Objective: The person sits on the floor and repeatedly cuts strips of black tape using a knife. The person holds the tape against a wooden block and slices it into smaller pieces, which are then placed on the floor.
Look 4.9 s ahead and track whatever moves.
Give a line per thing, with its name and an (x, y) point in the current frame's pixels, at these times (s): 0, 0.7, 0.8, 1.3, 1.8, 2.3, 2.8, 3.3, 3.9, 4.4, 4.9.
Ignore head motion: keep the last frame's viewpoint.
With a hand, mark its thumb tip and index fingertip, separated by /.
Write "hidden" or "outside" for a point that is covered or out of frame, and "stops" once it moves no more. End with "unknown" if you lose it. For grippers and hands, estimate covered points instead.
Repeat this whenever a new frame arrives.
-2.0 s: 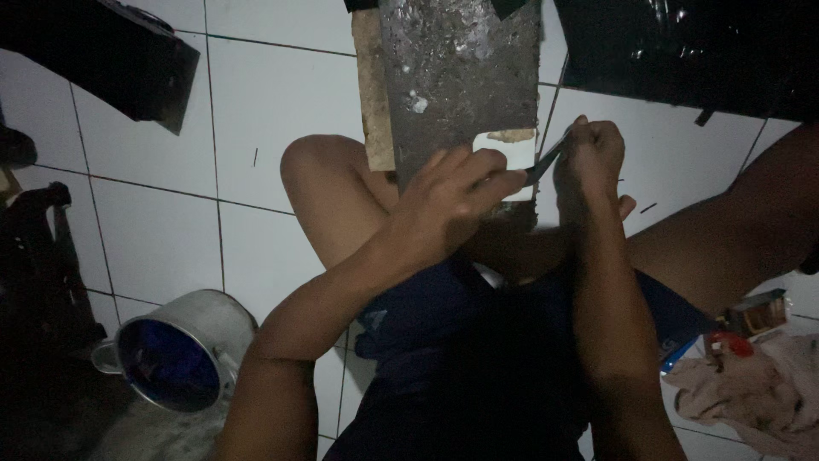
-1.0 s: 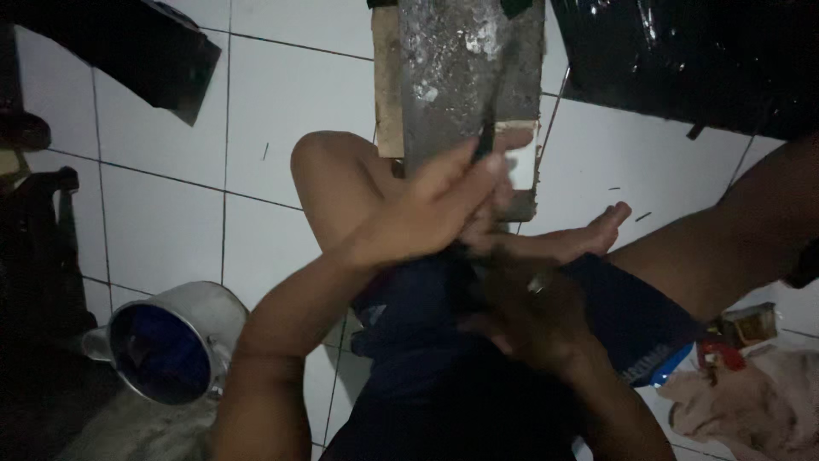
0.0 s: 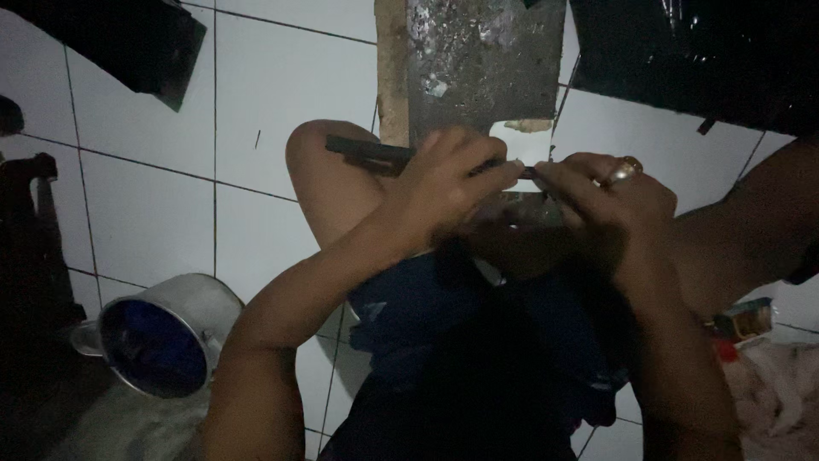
black tape strip: (412, 156) (414, 184) (407, 186) (528, 173) (532, 173) (535, 175) (539, 168) (613, 137) hidden hidden hidden
left hand: (494, 195)/(519, 169) (513, 197)/(538, 166) (500, 186)/(532, 165) (493, 191)/(524, 169) (497, 185)/(524, 168) (502, 187)/(526, 170) (511, 190)/(539, 163) (519, 192)/(550, 155) (507, 90)/(525, 54) unknown
right hand: (552, 191)/(541, 164) (557, 155)/(554, 163) (561, 148)/(556, 160) (577, 136)/(570, 151) (589, 122)/(580, 139) (590, 113)/(581, 130) (586, 106)/(579, 121) (709, 113)/(693, 118) outside (744, 79)/(752, 78) (668, 123)/(673, 124)

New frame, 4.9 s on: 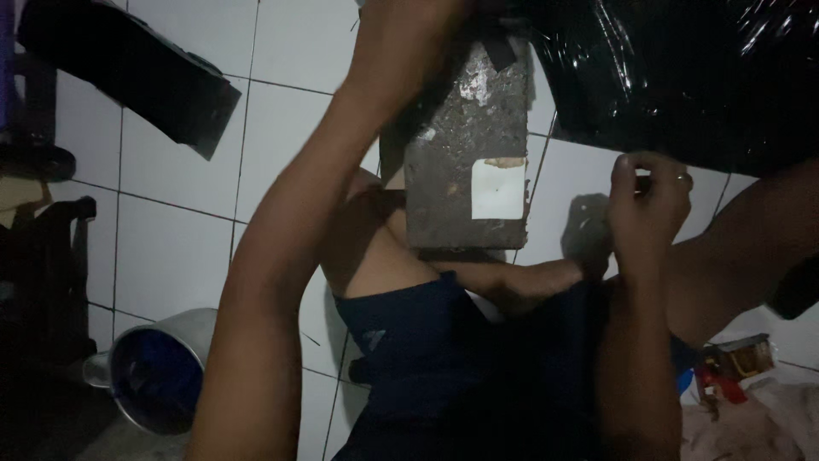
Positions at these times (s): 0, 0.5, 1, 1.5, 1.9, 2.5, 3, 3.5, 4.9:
black tape strip: hidden (439, 195) (394, 204) (392, 204) (398, 215) (510, 204) (514, 211) (524, 204) (437, 193)
left hand: (449, 34)/(463, 16) (445, 235)/(457, 194) (485, 215)/(492, 191) (466, 227)/(490, 202) (491, 217)/(505, 201) (476, 212)/(497, 201) (477, 215)/(500, 201) (487, 219)/(510, 200) (463, 216)/(470, 175)
right hand: (625, 162)/(630, 163) (515, 203)/(515, 182) (509, 211)/(508, 188) (528, 227)/(506, 201) (530, 191)/(528, 193) (550, 177)/(545, 194) (567, 171)/(564, 185) (576, 166)/(566, 178) (511, 205)/(507, 184)

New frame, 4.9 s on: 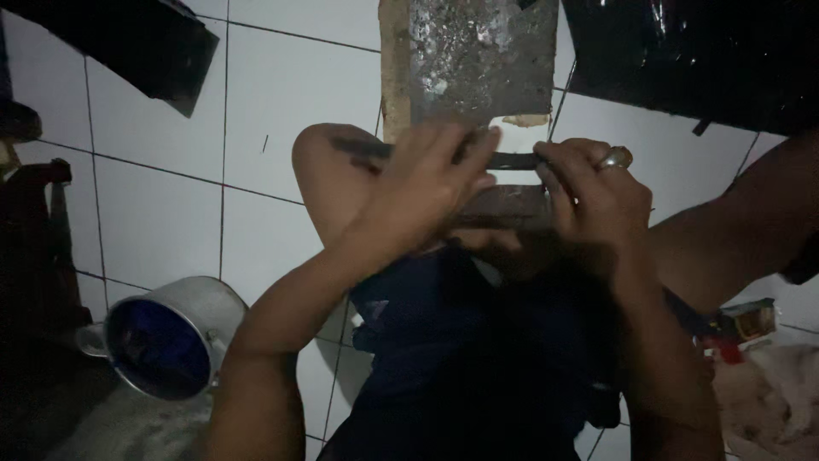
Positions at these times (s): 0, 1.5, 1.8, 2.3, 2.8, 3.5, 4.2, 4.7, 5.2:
black tape strip: (458, 156) (522, 170) (528, 174) (533, 176) (537, 176) (606, 143) hidden hidden hidden
left hand: (488, 184)/(499, 136) (487, 188)/(514, 170) (490, 189)/(515, 174) (497, 192)/(520, 174) (503, 192)/(525, 175) (514, 192)/(541, 158) (509, 141)/(520, 118) outside outside
right hand: (544, 171)/(541, 146) (566, 139)/(560, 156) (575, 133)/(571, 151) (587, 119)/(582, 136) (588, 108)/(585, 123) (699, 116)/(681, 121) (758, 36)/(772, 24) (645, 168)/(643, 166) (606, 180)/(605, 176)

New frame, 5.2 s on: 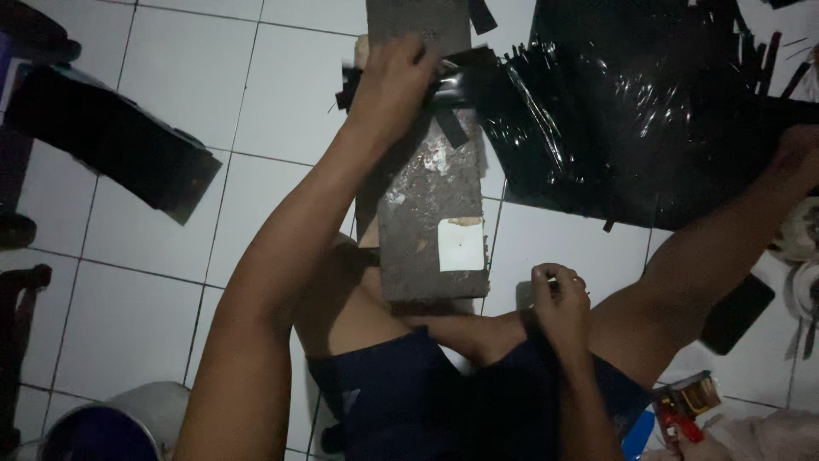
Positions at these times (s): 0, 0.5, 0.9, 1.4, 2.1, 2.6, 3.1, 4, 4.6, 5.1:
black tape strip: (442, 60) (443, 211) (422, 251) (376, 259) (412, 263) (472, 254) (476, 258) (495, 248) (511, 247) (411, 248)
left hand: (422, 77)/(433, 61) (419, 222)/(436, 201) (407, 273)/(418, 251) (450, 273)/(458, 256) (443, 271)/(455, 263) (447, 266)/(465, 254) (449, 268)/(465, 256) (470, 269)/(488, 249) (492, 255)/(507, 238) (426, 263)/(445, 237)
right hand: (539, 274)/(539, 270) (533, 266)/(535, 263) (481, 254)/(482, 238) (478, 265)/(476, 254) (508, 267)/(496, 254) (493, 235)/(492, 246) (511, 223)/(508, 235) (537, 215)/(530, 224) (506, 323)/(510, 301) (490, 266)/(492, 245)

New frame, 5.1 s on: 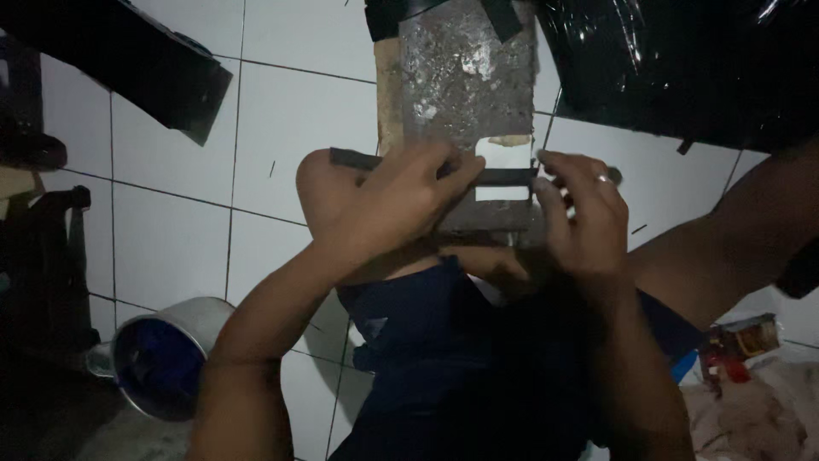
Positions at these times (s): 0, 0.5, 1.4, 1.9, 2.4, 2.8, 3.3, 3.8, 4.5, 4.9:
black tape strip: (443, 169) (403, 178) (410, 203) (505, 185) (515, 190) (521, 191) (527, 188) (560, 147) hidden hidden
left hand: (461, 186)/(485, 153) (497, 195)/(506, 165) (494, 200)/(515, 172) (477, 201)/(496, 186) (486, 198)/(502, 190) (489, 200)/(504, 191) (490, 200)/(514, 183) (503, 204)/(531, 172) (488, 129)/(502, 99) outside
right hand: (536, 189)/(540, 163) (526, 185)/(522, 171) (546, 169)/(542, 167) (550, 154)/(541, 170) (567, 140)/(558, 155) (567, 132)/(562, 149) (565, 128)/(565, 142) (624, 134)/(608, 145) (747, 22)/(767, 15) (687, 110)/(692, 113)

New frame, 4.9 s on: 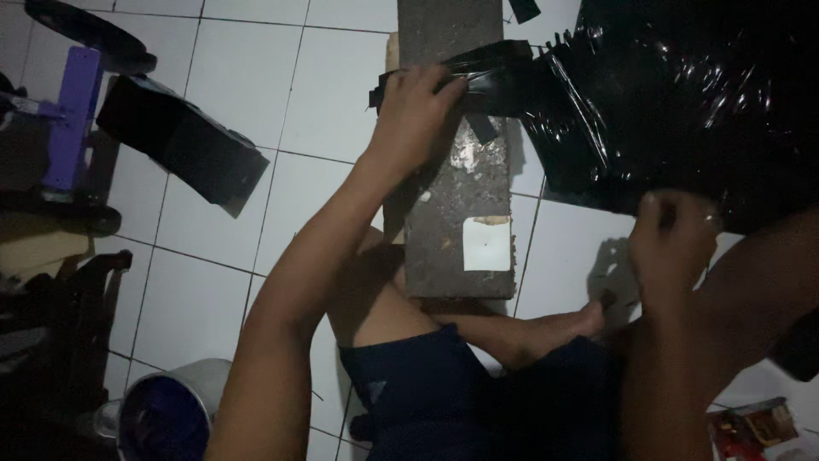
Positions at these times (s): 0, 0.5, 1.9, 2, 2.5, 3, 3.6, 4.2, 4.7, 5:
black tape strip: hidden (469, 208) (391, 277) (393, 281) (494, 265) (499, 266) (513, 262) (623, 238) (481, 252) (419, 254)
left hand: (451, 110)/(462, 80) (432, 222)/(455, 198) (470, 281)/(483, 265) (471, 276)/(486, 261) (462, 273)/(481, 264) (468, 274)/(486, 262) (473, 277)/(494, 260) (519, 293)/(529, 266) (462, 272)/(476, 236) (433, 279)/(450, 242)
right hand: (650, 202)/(656, 204) (570, 232)/(575, 221) (521, 257)/(516, 254) (515, 251)/(512, 257) (528, 239)/(523, 252) (545, 226)/(541, 240) (561, 221)/(553, 231) (608, 270)/(604, 269) (503, 328)/(504, 311) (496, 269)/(492, 248)

